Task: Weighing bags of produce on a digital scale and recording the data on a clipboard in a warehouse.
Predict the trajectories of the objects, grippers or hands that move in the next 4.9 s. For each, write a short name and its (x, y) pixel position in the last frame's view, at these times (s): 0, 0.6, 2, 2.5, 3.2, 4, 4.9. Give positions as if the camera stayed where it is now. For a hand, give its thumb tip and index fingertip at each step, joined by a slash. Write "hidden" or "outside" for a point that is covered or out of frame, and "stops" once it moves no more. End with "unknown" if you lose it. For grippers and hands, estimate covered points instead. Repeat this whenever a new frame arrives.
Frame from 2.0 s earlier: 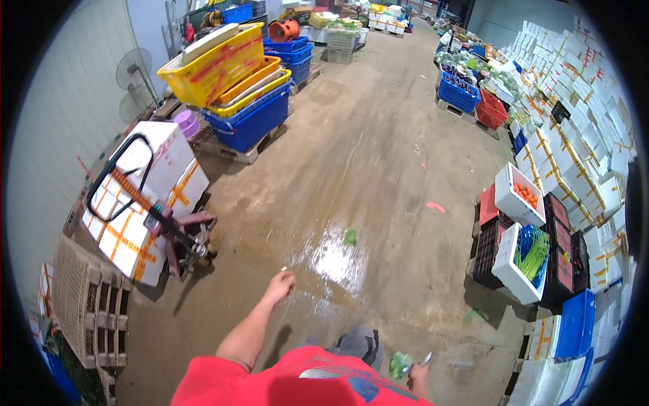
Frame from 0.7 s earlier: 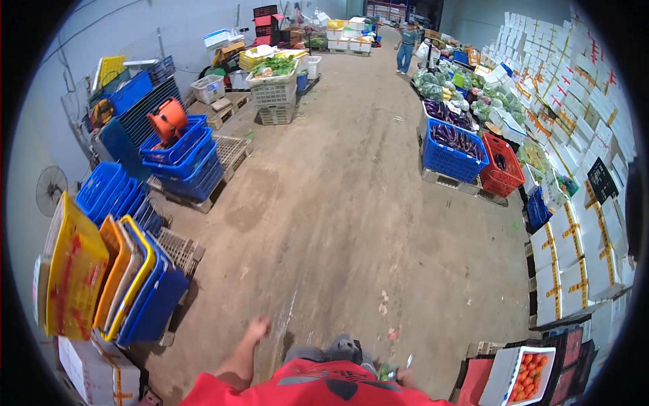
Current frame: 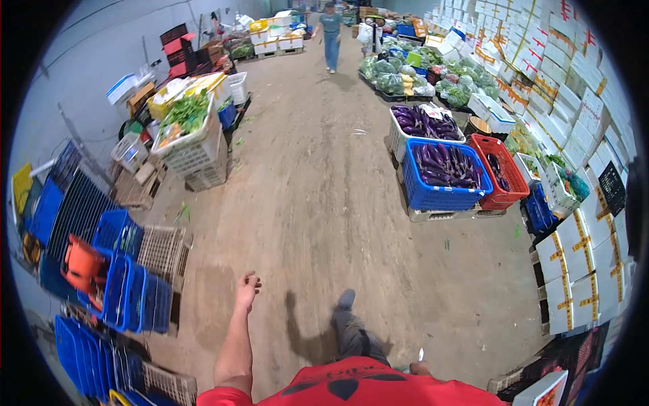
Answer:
small clear bag of green vegetables: (425, 289) (396, 181) (408, 96) (432, 75) (447, 68) (460, 99) (450, 120)
left hand: (256, 280)/(257, 276) (273, 59)/(269, 55) (386, 19)/(383, 14) (422, 53)/(423, 50) (446, 66)/(446, 67) (461, 99)/(460, 100) (451, 122)/(451, 123)
right hand: (418, 364)/(424, 363) (403, 186)/(409, 182) (414, 95)/(417, 97) (432, 75)/(435, 76) (457, 74)/(457, 74) (481, 86)/(481, 87) (449, 112)/(448, 113)

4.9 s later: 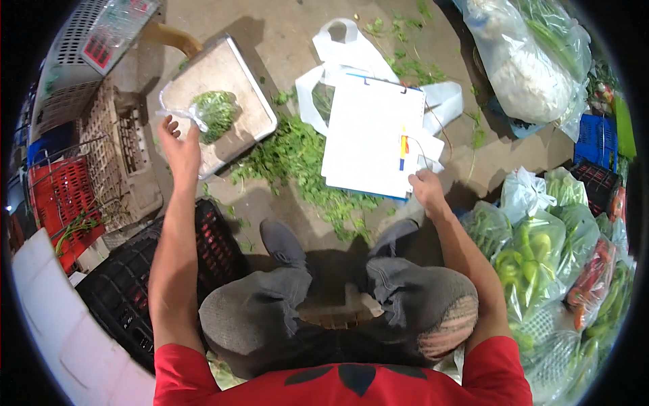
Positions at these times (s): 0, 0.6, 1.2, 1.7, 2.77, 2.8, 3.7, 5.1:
blue clipboard with papers and pen: (373, 137) (368, 163) (321, 208) stops
long white strip of labels: (355, 59) (355, 59) (355, 59) (355, 59) (399, 101) (397, 99) (406, 46) (401, 97)
left hand: (199, 122)/(177, 113) (282, 230)/(286, 207) (283, 231)/(289, 214) (283, 223)/(287, 207) (355, 150)/(353, 103) (371, 149)/(363, 99) unknown
right hand: (418, 178)/(421, 177) (419, 205)/(416, 199) (374, 218)/(373, 217) (407, 178)/(406, 182) (471, 102)/(454, 95) (466, 104)/(449, 98) (429, 122)/(419, 66) (523, 89)/(491, 90)

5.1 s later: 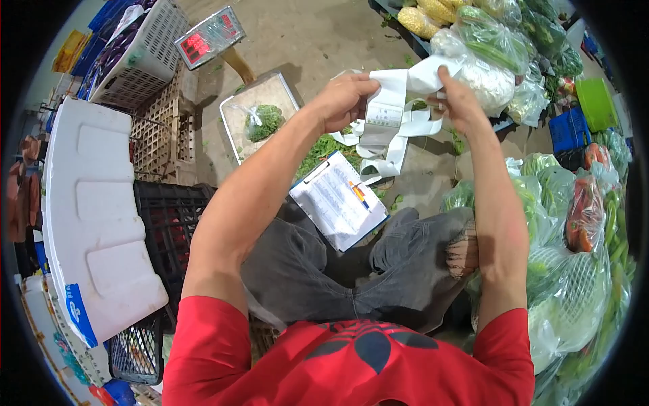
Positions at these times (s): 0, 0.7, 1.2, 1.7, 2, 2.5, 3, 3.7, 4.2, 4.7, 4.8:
long white strip of labels: (388, 114) (349, 125) (335, 104) (347, 112) (348, 114) (348, 109) (349, 107) (346, 116) (343, 116) (373, 119) (373, 119)
left hand: (378, 82)/(387, 85) (352, 93)/(342, 79) (351, 122)/(351, 115) (337, 120)/(335, 110) (274, 135)/(264, 116) (287, 121)/(277, 105) (352, 121)/(351, 115) (262, 118)/(260, 116) (271, 121)/(259, 102) (264, 136)/(253, 136) (262, 132)/(251, 133)
right hand: (438, 70)/(428, 82) (375, 109)/(370, 102) (356, 133)/(361, 127) (357, 136)/(358, 127) (371, 131)/(370, 122) (364, 123)/(365, 112) (363, 131)/(360, 123) (378, 131)/(379, 123) (373, 136)/(372, 130) (388, 133)/(384, 125) (389, 133)/(385, 123)

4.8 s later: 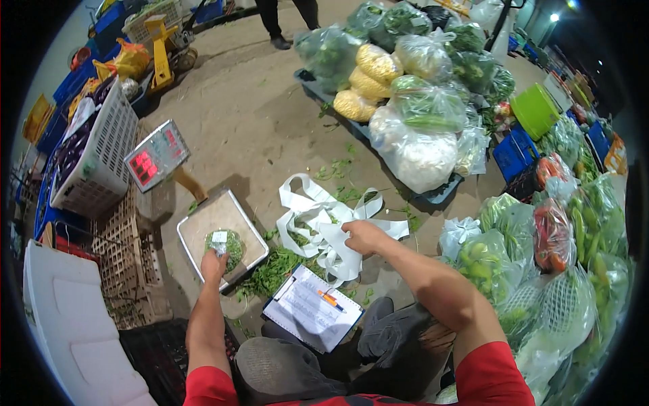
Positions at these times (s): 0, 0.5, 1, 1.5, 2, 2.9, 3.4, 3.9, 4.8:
small clear bag of green vegetables: (224, 248) (233, 276) outside hidden hidden hidden hidden hidden hidden
long white strip of labels: (331, 231) (327, 233) (335, 233) (345, 249) (338, 242) (320, 242) (325, 234) (329, 243) (326, 246)
left hand: (225, 254)/(214, 254) (227, 254)/(229, 256) outside (331, 196)/(341, 207) (314, 203)/(316, 177) (305, 187)/(291, 148) (304, 190)/(285, 146) (312, 192)/(294, 151) (305, 188)/(294, 152)
right hand: (349, 242)/(343, 231) (354, 251)/(344, 238) (365, 241)/(359, 230) (362, 234)/(350, 216) (349, 234)/(342, 227) (345, 254)/(333, 236) (343, 260)/(341, 256) (343, 259)/(334, 251) (340, 259)/(339, 255)

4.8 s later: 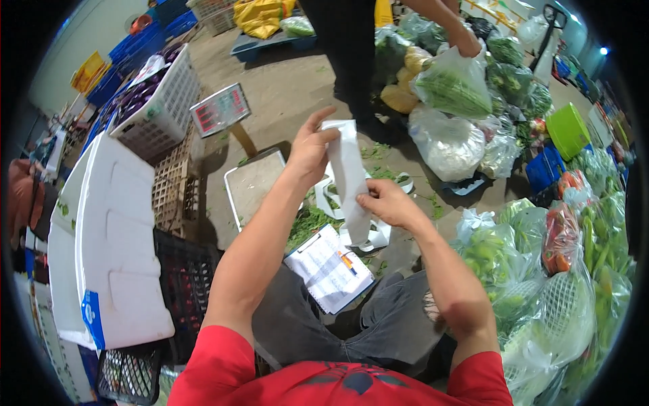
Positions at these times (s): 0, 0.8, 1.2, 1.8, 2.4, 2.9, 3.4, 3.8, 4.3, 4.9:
long white strip of labels: (350, 185) (365, 193) (364, 193) (367, 188) (359, 186) (366, 187) (363, 189) (371, 186) stops
left hand: (340, 133)/(337, 110) (365, 159)/(361, 132) (356, 141)/(346, 132) (365, 145)/(367, 143) (353, 139)/(355, 137) (367, 154)/(369, 154) (368, 159)/(370, 155) (376, 165)/(380, 161) (375, 165)/(378, 161) (368, 162)/(373, 160)
right hand: (359, 199)/(360, 199) (372, 187)/(367, 182) (373, 182)/(369, 178) (386, 172)/(374, 178) (370, 197)/(365, 195) (376, 186)/(370, 183) (371, 192)/(367, 189) (379, 188)/(374, 185) (378, 186)/(376, 184) (379, 198)/(375, 196)

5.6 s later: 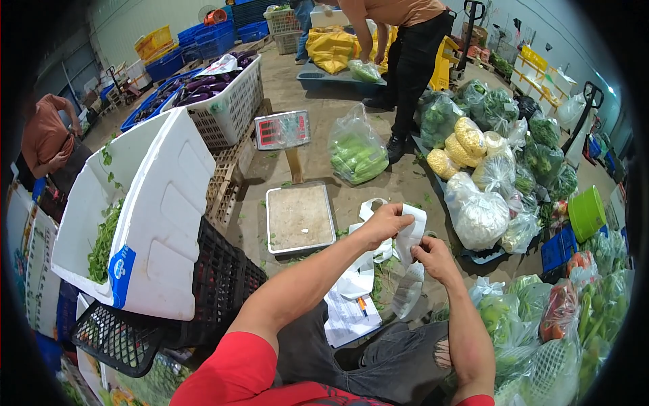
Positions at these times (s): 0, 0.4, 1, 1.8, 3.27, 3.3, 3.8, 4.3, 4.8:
long white strip of labels: (408, 242) (407, 240) (413, 239) (413, 240) (404, 235) (406, 234) (403, 227) stops
left hand: (414, 218)/(416, 217) (413, 216)/(416, 216) (415, 216)/(418, 215) (414, 215)/(418, 216) (407, 208)/(411, 209) (408, 211)/(412, 210) (407, 211)/(413, 205) (408, 200)/(413, 195) (403, 197)/(405, 192)
right hand: (413, 250)/(410, 247) (413, 249)/(410, 247) (413, 246)/(412, 247) (416, 244)/(413, 245) (416, 236)/(415, 238) (417, 235)/(416, 237) (410, 247)/(411, 233) (420, 232)/(411, 226) (410, 243)/(405, 242)

